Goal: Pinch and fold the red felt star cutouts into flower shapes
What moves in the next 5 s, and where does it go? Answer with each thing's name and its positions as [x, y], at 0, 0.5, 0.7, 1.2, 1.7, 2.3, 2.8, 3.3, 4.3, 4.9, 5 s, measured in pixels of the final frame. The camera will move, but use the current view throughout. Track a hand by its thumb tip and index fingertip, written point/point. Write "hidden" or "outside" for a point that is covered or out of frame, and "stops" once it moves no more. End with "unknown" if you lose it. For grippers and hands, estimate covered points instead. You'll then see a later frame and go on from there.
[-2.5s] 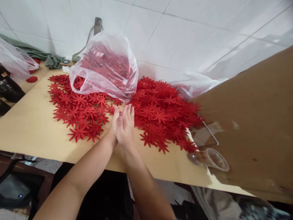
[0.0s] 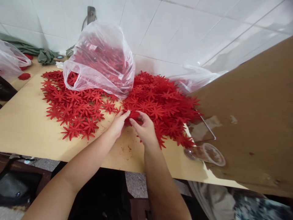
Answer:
left hand: [131, 111]/[131, 112] [134, 114]/[134, 112] [136, 114]/[135, 112] [137, 115]/[136, 115] [135, 116]/[134, 114] stops
right hand: [130, 118]/[135, 112] [140, 112]/[139, 111] [138, 112]/[139, 111] [142, 113]/[139, 119] [155, 114]/[150, 122] [150, 114]/[152, 116] [150, 113]/[151, 114] [162, 108]/[158, 112] [166, 101]/[162, 108] [164, 100]/[160, 107] [168, 99]/[161, 106]

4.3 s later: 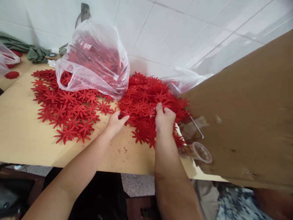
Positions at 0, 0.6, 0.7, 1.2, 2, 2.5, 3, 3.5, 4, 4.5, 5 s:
stack of red felt star cutouts: [124, 115] [123, 115] [123, 115] [125, 116] [127, 116] [132, 117] [128, 119] [128, 119] [127, 118] [132, 118] [127, 118]
left hand: [129, 116]/[128, 114] [128, 116]/[128, 115] [128, 116]/[128, 114] [129, 116]/[129, 114] [126, 111]/[127, 114] [133, 115]/[132, 118] [131, 118]/[126, 122] [130, 113]/[126, 119] [131, 118]/[127, 121] [132, 115]/[131, 119] [130, 117]/[126, 121]
right hand: [159, 103]/[156, 109] [157, 102]/[154, 108] [161, 100]/[155, 107] [134, 111]/[133, 109] [128, 117]/[128, 112] [135, 114]/[135, 115] [156, 111]/[157, 115] [130, 117]/[130, 113] [149, 112]/[155, 107] [135, 114]/[133, 115] [148, 112]/[154, 106]

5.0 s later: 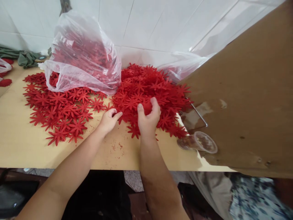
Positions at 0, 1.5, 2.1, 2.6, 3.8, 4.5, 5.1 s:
left hand: [122, 113]/[118, 117] [127, 114]/[124, 115] [128, 115]/[127, 113] [123, 111]/[120, 115] [125, 113]/[126, 114] [124, 112]/[122, 115] [125, 114]/[121, 119]
right hand: [139, 106]/[146, 99] [125, 109]/[125, 111] [135, 106]/[133, 108] [123, 111]/[123, 106] [127, 114]/[127, 110] [128, 112]/[125, 109] [144, 103]/[142, 109]

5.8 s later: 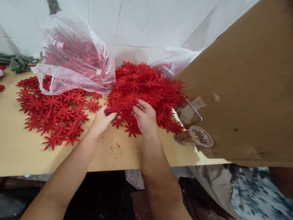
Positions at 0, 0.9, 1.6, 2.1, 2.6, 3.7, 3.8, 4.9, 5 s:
left hand: [118, 113]/[116, 108] [120, 112]/[117, 110] [118, 112]/[114, 108] [118, 112]/[118, 109] [118, 111]/[118, 110] [116, 110]/[113, 115] [117, 111]/[114, 116] [119, 117]/[118, 118] [118, 117]/[118, 118]
right hand: [133, 107]/[137, 101] [132, 105]/[132, 109] [130, 106]/[132, 106] [129, 105]/[128, 113] [118, 112]/[116, 112] [124, 110]/[126, 104] [120, 112]/[120, 110] [118, 115]/[120, 112] [117, 117]/[119, 113]

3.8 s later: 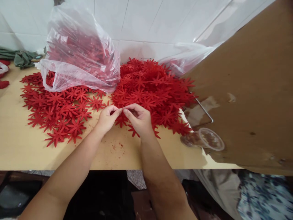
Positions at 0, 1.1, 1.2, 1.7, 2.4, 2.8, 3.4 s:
stack of red felt star cutouts: [120, 114] [118, 115] [119, 115] [120, 115] [117, 113] [118, 114] [117, 108]
left hand: [121, 109]/[117, 115] [122, 115]/[122, 117] [122, 116]/[122, 117] [127, 115]/[124, 117] [124, 113]/[122, 113] [125, 114]/[124, 112] [117, 112]/[116, 101]
right hand: [124, 111]/[124, 109] [122, 114]/[124, 111] [121, 116]/[123, 111] [132, 106]/[132, 108] [138, 104]/[142, 104] [141, 101]/[142, 104] [123, 111]/[124, 105]

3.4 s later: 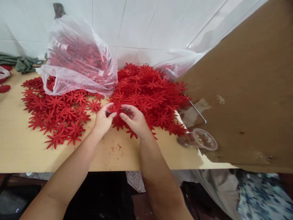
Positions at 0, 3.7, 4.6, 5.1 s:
stack of red felt star cutouts: [115, 110] [121, 114] [119, 111] [114, 109]
left hand: [116, 114]/[114, 103] [112, 116]/[114, 109] [116, 109]/[117, 110] [119, 107]/[118, 108]
right hand: [120, 113]/[121, 107] [126, 109]/[128, 110] [126, 107]/[127, 107] [192, 129]/[199, 127]

